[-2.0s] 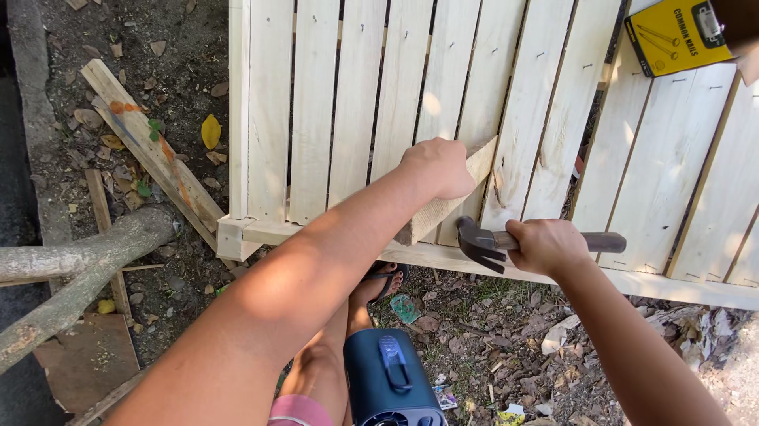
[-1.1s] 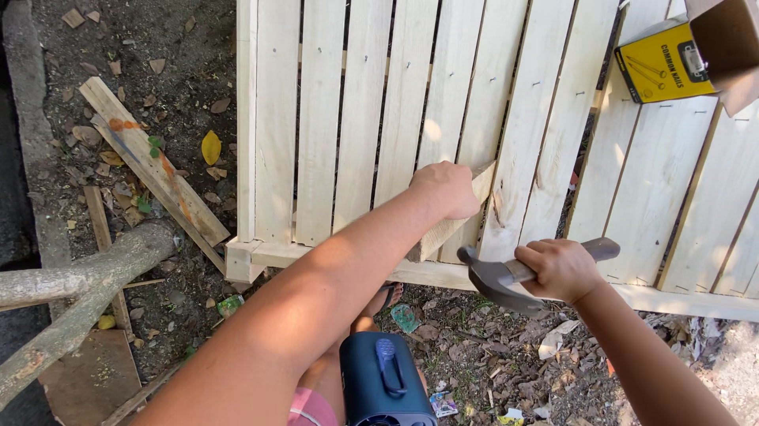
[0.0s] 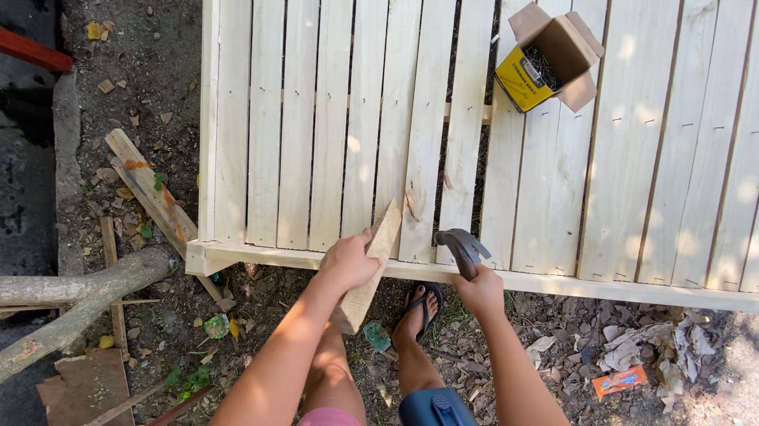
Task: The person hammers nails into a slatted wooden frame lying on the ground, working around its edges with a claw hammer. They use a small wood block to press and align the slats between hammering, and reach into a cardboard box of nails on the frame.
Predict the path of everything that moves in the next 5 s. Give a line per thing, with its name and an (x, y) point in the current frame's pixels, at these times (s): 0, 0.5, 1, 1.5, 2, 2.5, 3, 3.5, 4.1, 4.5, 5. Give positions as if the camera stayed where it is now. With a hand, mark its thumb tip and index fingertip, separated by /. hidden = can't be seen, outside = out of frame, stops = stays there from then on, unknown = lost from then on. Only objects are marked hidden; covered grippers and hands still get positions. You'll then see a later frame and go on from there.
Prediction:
claw hammer: (467, 260) (479, 285) (467, 280) (475, 307) (442, 256) (436, 255) (443, 265) (437, 267) (441, 269) (455, 253) (458, 252)
tapered wood block: (369, 267) (355, 243) (372, 230) (384, 242) (381, 235) (373, 236) (377, 225) (378, 223) (377, 226) (379, 225) (389, 226)
left hand: (376, 261)/(367, 225) (363, 240)/(364, 208) (389, 208)/(385, 204) (393, 214)/(387, 205) (388, 204)/(395, 215) (377, 208)/(386, 223) (382, 195)/(395, 214) (383, 192)/(396, 214) (381, 196)/(392, 216) (384, 195)/(393, 215) (391, 193)/(403, 218)
right hand: (456, 277)/(466, 278) (463, 285)/(462, 288) (448, 284)/(452, 283) (456, 307)/(460, 309) (427, 239)/(440, 252) (423, 234)/(436, 250) (435, 235)/(436, 256) (427, 243)/(428, 264) (425, 250)/(433, 267) (442, 268)/(457, 264) (458, 256)/(454, 252)

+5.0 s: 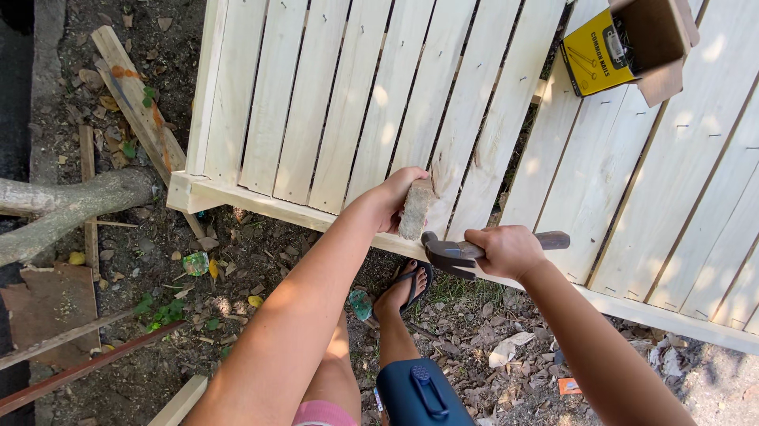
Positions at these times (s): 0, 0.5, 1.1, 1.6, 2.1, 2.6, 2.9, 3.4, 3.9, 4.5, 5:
claw hammer: (484, 248) (485, 244) (479, 246) (480, 243) (461, 244) (457, 238) (487, 252) (501, 291) (544, 276) (630, 291) (612, 309)
tapered wood block: (417, 208) (420, 204) (417, 204) (417, 206) (413, 198) (354, 198) (359, 224) (409, 254) (445, 235) (481, 232) (449, 256)
left hand: (428, 174)/(433, 202) (428, 173)/(435, 199) (429, 173)/(434, 200) (424, 173)/(428, 200) (412, 173)/(410, 199) (357, 170)/(370, 194) (360, 197)/(372, 227) (421, 246)/(426, 234) (468, 260)/(451, 207) (518, 281)/(491, 202) (479, 290)/(454, 222)
right hand: (482, 253)/(479, 247) (487, 250)/(481, 240) (476, 249)/(476, 242) (482, 246)/(479, 240) (460, 250)/(458, 238) (453, 243)/(454, 241) (477, 269)/(485, 266) (488, 282)/(491, 280) (530, 275)/(529, 272) (615, 289)/(619, 279) (590, 315)/(596, 295)

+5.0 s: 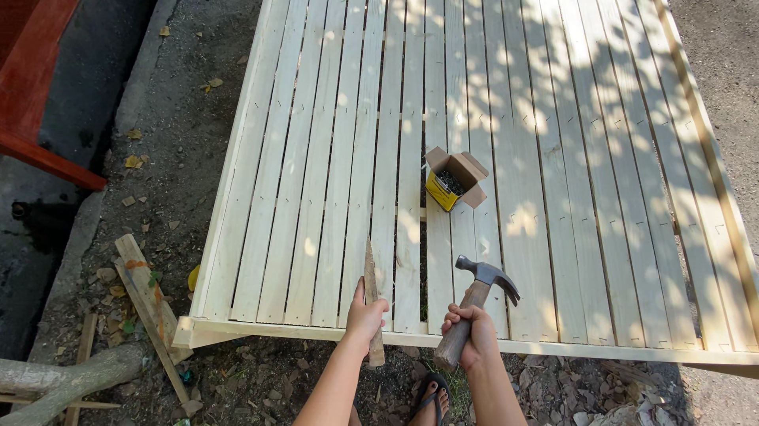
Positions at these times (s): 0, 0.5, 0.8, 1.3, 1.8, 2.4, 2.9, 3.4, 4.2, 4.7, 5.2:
claw hammer: (472, 303) (451, 319) (439, 322) (441, 320) (443, 316) (445, 315) (443, 314) (445, 320) (440, 309) (440, 301) (439, 309)
tapered wood block: (374, 304) (359, 321) (348, 329) (364, 308) (347, 289) (347, 287) (347, 287) (350, 287) (347, 276) stops
left hand: (384, 307)/(364, 274) (370, 313)/(360, 295) (351, 307)/(350, 306) (376, 313)/(371, 296) (351, 300)/(351, 275) (390, 318)/(393, 300) (387, 316)/(393, 301) (346, 310)/(337, 274) (370, 305)/(371, 298) (370, 303)/(370, 293) (369, 303)/(369, 292)
right hand: (459, 309)/(463, 299) (442, 313)/(445, 316) (434, 315)/(436, 317) (434, 314)/(437, 315) (437, 312)/(438, 311) (439, 312)/(440, 309) (435, 314)/(439, 321) (437, 319)/(442, 329) (449, 313)/(443, 306) (441, 302)/(442, 294) (434, 301)/(438, 297)

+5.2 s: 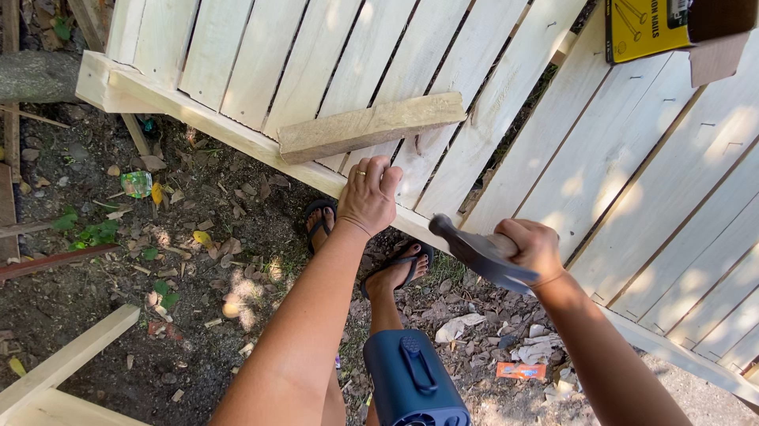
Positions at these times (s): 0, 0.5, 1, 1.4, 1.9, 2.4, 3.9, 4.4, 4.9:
claw hammer: (492, 251) (497, 238) (497, 252) (487, 233) (493, 239) (566, 258) outside outside (705, 277)
tapered wood block: (370, 127) (370, 127) (370, 127) (370, 127) (370, 127) (382, 125) outside outside (732, 187)
yellow cardboard box of nails: (676, 26) (676, 26) (676, 26) (676, 26) (676, 26) (676, 26) (742, 20) outside outside
left hand: (387, 185)/(396, 173) (386, 188)/(396, 175) (382, 186)/(392, 174) (382, 186)/(391, 175) (376, 187)/(385, 171) (351, 146)/(342, 123) outside outside (522, 224)/(489, 177)
right hand: (491, 235)/(499, 233) (501, 252)/(505, 238) (490, 236)/(498, 229) (495, 243)/(497, 231) (494, 240)/(500, 242) (541, 262)/(546, 267) (742, 272)/(747, 276) outside (675, 276)/(674, 277)

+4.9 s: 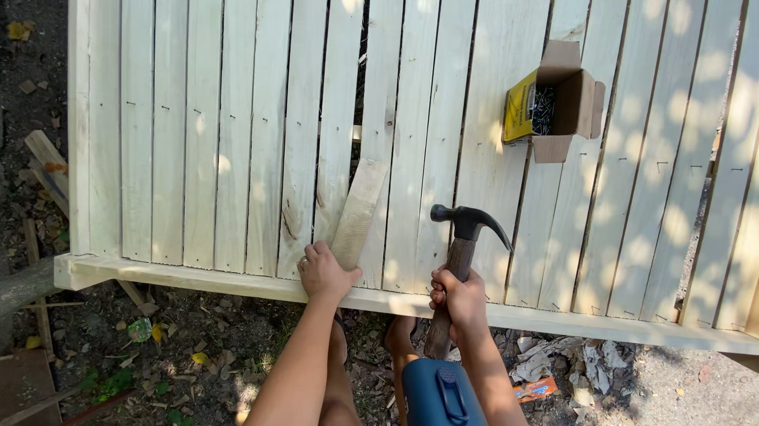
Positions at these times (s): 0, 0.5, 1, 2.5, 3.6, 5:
claw hammer: (458, 266) (431, 301) (430, 333) (441, 325) (394, 283) (378, 277)
tapered wood block: (355, 225) (304, 297) (319, 304) (259, 306) (235, 278) (221, 265)
left hand: (360, 269)/(322, 244) (350, 303)/(328, 253) (368, 278)/(347, 243) (365, 248)/(368, 235) (363, 221)/(372, 213) (356, 209)/(367, 211)
right hand: (436, 273)/(440, 274) (410, 304)/(415, 306) (406, 337)/(414, 343) (429, 346)/(436, 332) (400, 290)/(397, 276) (382, 284)/(383, 273)

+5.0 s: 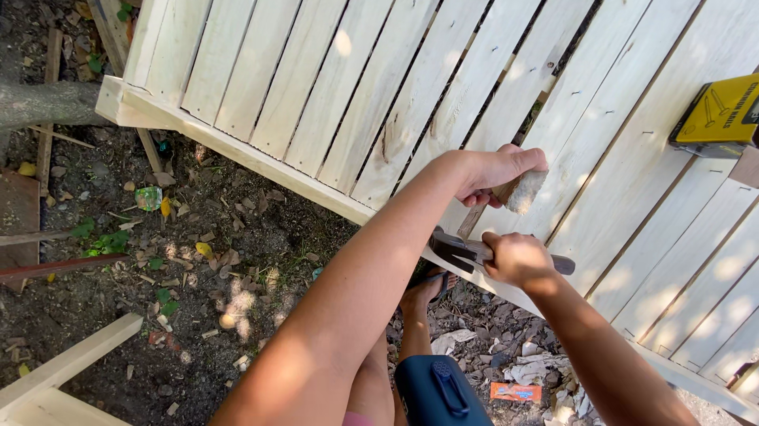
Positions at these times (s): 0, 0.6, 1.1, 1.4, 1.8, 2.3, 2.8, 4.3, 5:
claw hammer: (486, 253) (524, 291) (556, 314) (598, 324) (643, 411) (662, 396) (644, 344) (682, 316) (712, 373)
tapered wood block: (519, 189) (485, 206) (547, 248) (572, 277) (605, 275) (603, 259) (593, 240) (587, 223) (593, 231)
left hand: (545, 172)/(528, 178) (494, 234)/(485, 181) (527, 287)/(537, 230) (568, 320)/(571, 264) (609, 335)/(589, 279) (620, 310)/(586, 276) (614, 292)/(569, 257) (604, 266)/(583, 229) (617, 264)/(586, 251)
right hand: (490, 263)/(493, 252) (504, 306)/(518, 306) (540, 322)/(542, 324) (578, 333)/(581, 339) (626, 397)/(633, 391) (633, 389)/(629, 385) (617, 368)/(622, 364) (644, 320)/(645, 326) (673, 376)/(670, 383)

